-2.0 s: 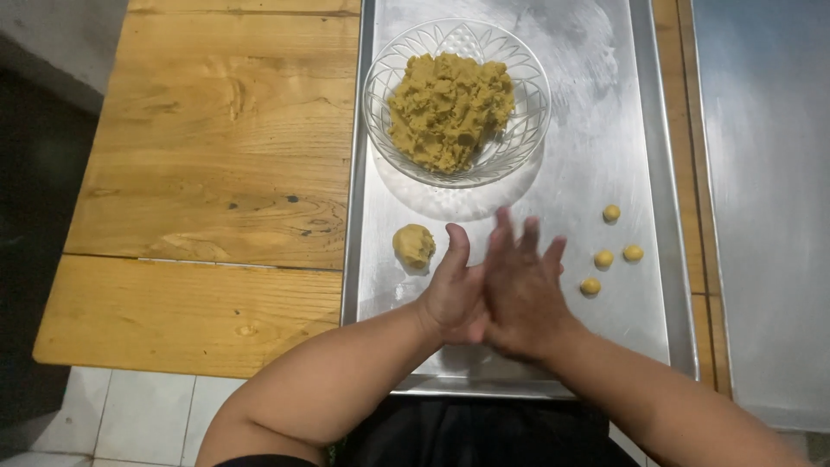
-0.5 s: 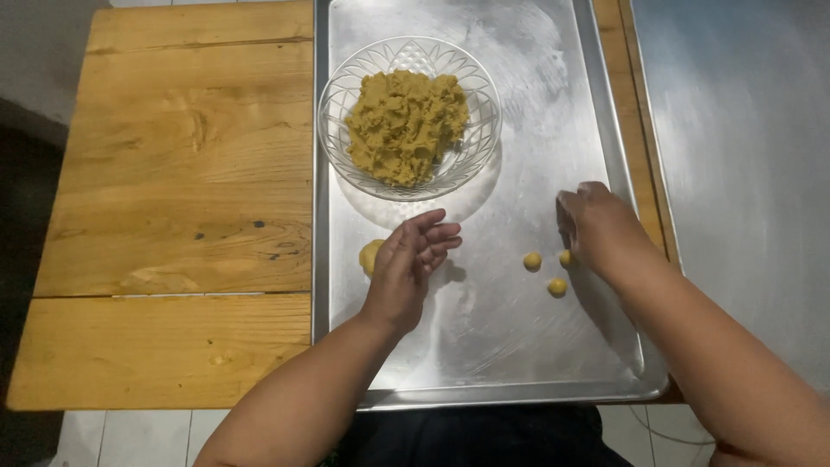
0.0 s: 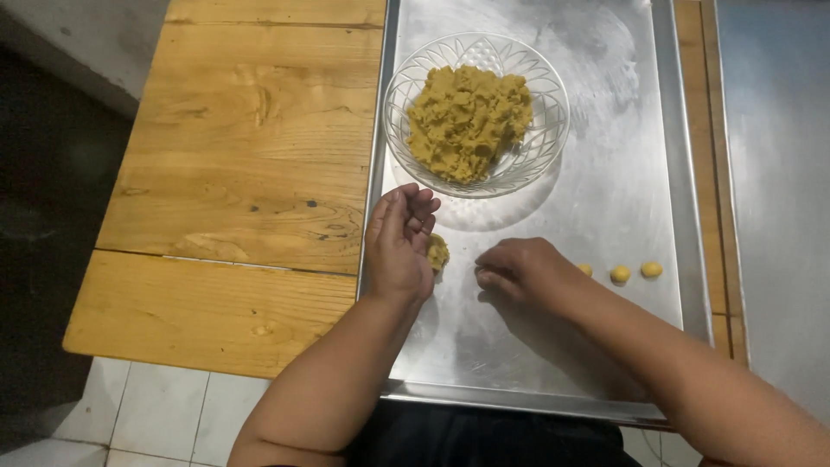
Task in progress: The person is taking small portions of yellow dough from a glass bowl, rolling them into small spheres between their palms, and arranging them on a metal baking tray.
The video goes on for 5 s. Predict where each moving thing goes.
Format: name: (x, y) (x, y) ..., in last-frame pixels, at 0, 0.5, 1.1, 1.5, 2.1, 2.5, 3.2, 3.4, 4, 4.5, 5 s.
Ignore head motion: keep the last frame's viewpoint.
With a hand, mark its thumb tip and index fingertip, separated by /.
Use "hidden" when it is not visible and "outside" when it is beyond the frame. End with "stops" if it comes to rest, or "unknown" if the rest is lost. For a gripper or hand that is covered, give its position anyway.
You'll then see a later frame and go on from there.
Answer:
small yellow dough ball: hidden hidden hidden hidden hidden hidden (466, 246) (486, 261) (458, 263) (417, 237) (469, 277)
left hand: (393, 195)/(412, 188) (391, 192)/(408, 185) (410, 192)/(423, 186) (485, 222)/(496, 211) (410, 191)/(418, 182) (401, 187)/(408, 181) (433, 194)/(440, 185) (455, 206)/(470, 189) (462, 209)/(494, 199) (363, 179)/(449, 169) (426, 208)/(513, 212)
right hand: (485, 276)/(477, 265) (474, 290)/(468, 273) (521, 272)/(511, 259) (610, 234)/(602, 225) (562, 251)/(553, 234) (443, 253)/(422, 229) (459, 257)/(457, 251) (503, 251)/(483, 254) (526, 242)/(519, 232) (446, 259)/(445, 254) (490, 290)/(484, 279)

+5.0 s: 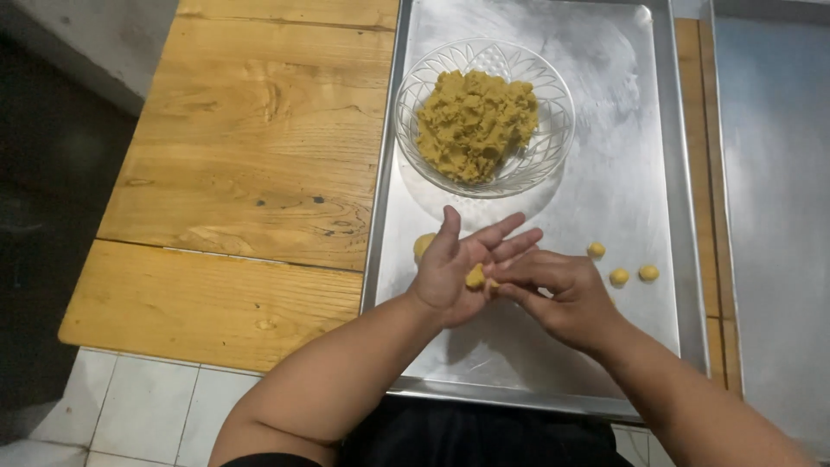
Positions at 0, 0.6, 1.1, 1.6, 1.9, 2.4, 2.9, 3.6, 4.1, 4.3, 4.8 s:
small yellow dough ball: (476, 276) (498, 291) (518, 303) (517, 303) (516, 303) hidden hidden hidden hidden hidden hidden
left hand: (436, 207)/(520, 213) (463, 225)/(546, 235) (464, 233)/(563, 266) (472, 249)/(554, 259) (482, 226)/(570, 255) (467, 237)/(577, 272) (472, 231)/(558, 249) (489, 222)/(586, 252) (478, 197)/(574, 209) (491, 216)/(587, 211) (474, 208)/(590, 235)
right hand: (498, 287)/(493, 277) (474, 356)/(485, 248) (484, 311)/(526, 228) (461, 364)/(498, 248) (479, 329)/(532, 222) (454, 379)/(480, 264) (474, 370)/(502, 261) (453, 368)/(480, 259) (482, 361)/(517, 251) (519, 281)/(584, 186) (464, 333)/(517, 214)

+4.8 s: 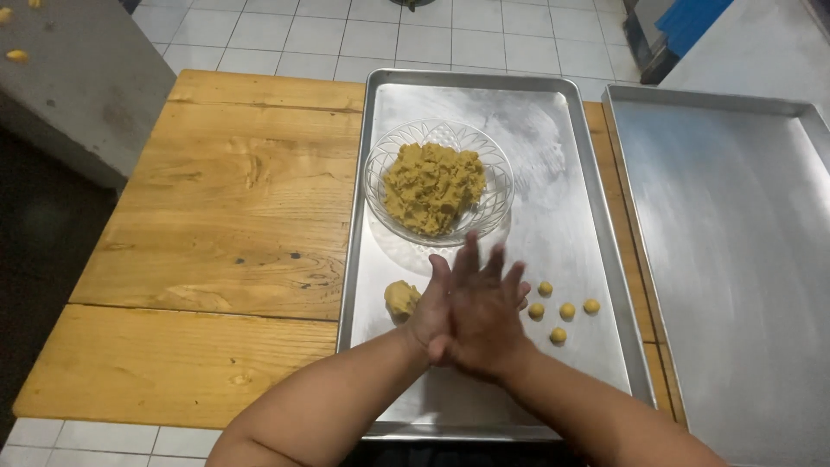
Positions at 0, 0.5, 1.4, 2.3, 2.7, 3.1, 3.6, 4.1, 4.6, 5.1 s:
small yellow dough ball: hidden hidden hidden hidden (449, 281) (423, 265) (395, 251) (399, 250) (441, 284) hidden
left hand: (428, 248)/(523, 266) (411, 241)/(483, 246) (385, 214)/(396, 210) (402, 218)/(410, 214) (431, 231)/(464, 240) (409, 219)/(452, 224) (377, 201)/(419, 200) (377, 202)/(428, 202) (405, 225)/(479, 233) (418, 236)/(505, 251)
right hand: (428, 360)/(464, 252) (430, 373)/(428, 267) (446, 306)/(440, 287) (432, 301)/(432, 296) (481, 319)/(444, 271) (468, 308)/(449, 298) (413, 300)/(411, 294) (432, 290)/(428, 286) (437, 288)/(459, 251) (424, 321)/(456, 226)

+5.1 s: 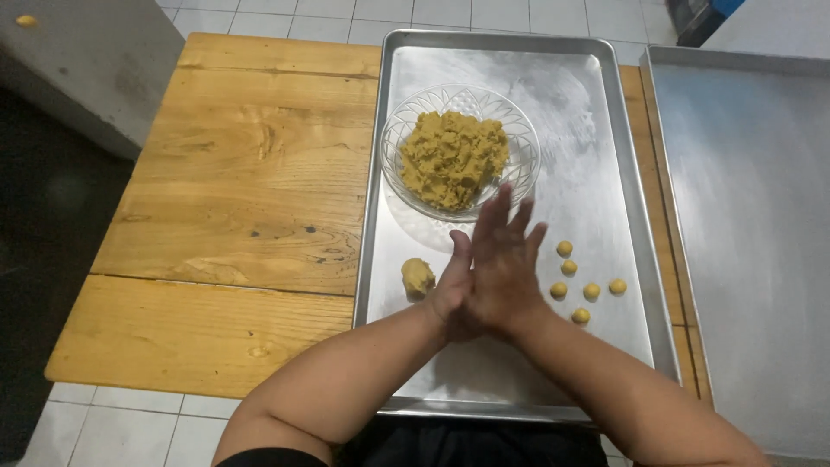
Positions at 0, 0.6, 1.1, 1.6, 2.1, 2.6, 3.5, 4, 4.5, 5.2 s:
small yellow dough ball: hidden hidden hidden hidden (488, 297) (484, 290) (418, 240) (451, 269) (489, 301) hidden
left hand: (440, 219)/(533, 235) (434, 220)/(528, 237) (426, 264)/(514, 227) (417, 329)/(480, 229) (430, 226)/(525, 234) (429, 220)/(513, 223) (374, 190)/(428, 177) (423, 219)/(505, 222) (429, 234)/(524, 230) (438, 231)/(523, 245)
right hand: (446, 309)/(482, 208) (449, 326)/(487, 231) (458, 296)/(514, 205) (440, 354)/(476, 250) (514, 287)/(506, 196) (484, 295)/(474, 281) (444, 291)/(436, 286) (433, 353)/(442, 255) (468, 317)/(498, 228) (435, 359)/(452, 265)

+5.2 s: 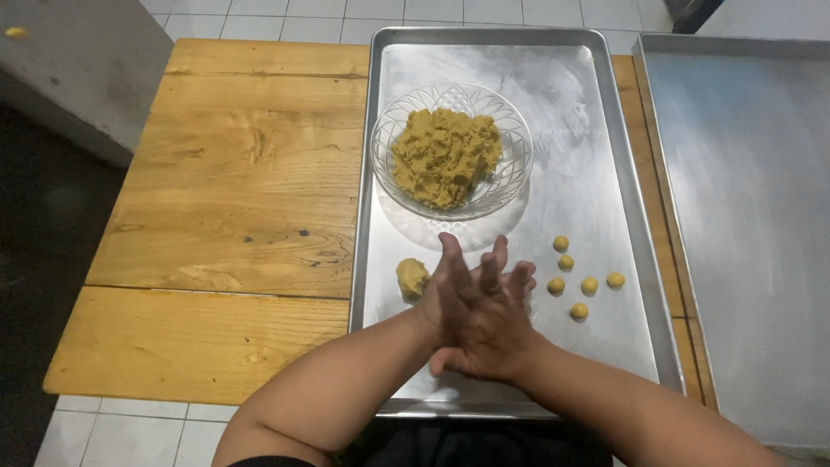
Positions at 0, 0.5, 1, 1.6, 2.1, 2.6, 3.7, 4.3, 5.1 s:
left hand: (430, 230)/(517, 242) (422, 221)/(487, 235) (410, 194)/(426, 188) (393, 193)/(406, 188) (419, 199)/(433, 193) (477, 231)/(497, 231) (434, 222)/(514, 221) (439, 269)/(496, 237) (423, 285)/(505, 222)
right hand: (430, 360)/(445, 264) (498, 313)/(475, 293) (565, 264)/(560, 241) (426, 285)/(417, 282) (473, 282)/(467, 265) (462, 284)/(456, 281) (481, 298)/(479, 205) (445, 356)/(461, 262) (445, 381)/(468, 270)

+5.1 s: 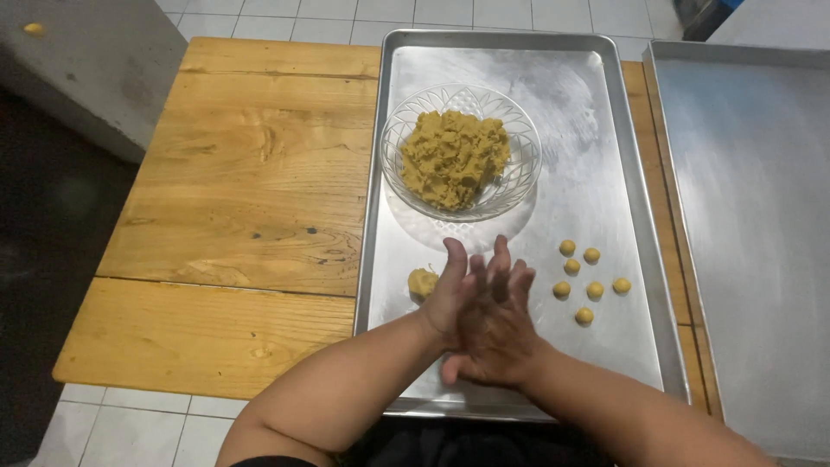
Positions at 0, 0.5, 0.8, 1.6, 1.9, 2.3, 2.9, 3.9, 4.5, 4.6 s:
yellow dough lump: (421, 283) (421, 283) (421, 283) (421, 283) (421, 283) (421, 283) (421, 283) (488, 261) stops
small yellow dough ball: hidden (493, 300) (501, 287) (525, 254) (533, 243) (573, 227) stops
left hand: (424, 281)/(507, 220) (433, 234)/(516, 227) (440, 224)/(526, 233) (381, 203)/(462, 186) (462, 214)/(497, 225) (477, 220)/(492, 221) (405, 196)/(413, 190) (462, 218)/(471, 209) (481, 233)/(486, 220) (483, 233)/(486, 219)
right hand: (444, 376)/(469, 267) (465, 326)/(508, 227) (475, 313)/(486, 207) (495, 270)/(484, 255) (535, 252)/(530, 233) (585, 234)/(569, 217) (433, 318)/(416, 263) (497, 291)/(487, 265) (502, 271)/(499, 252) (502, 274)/(499, 257)

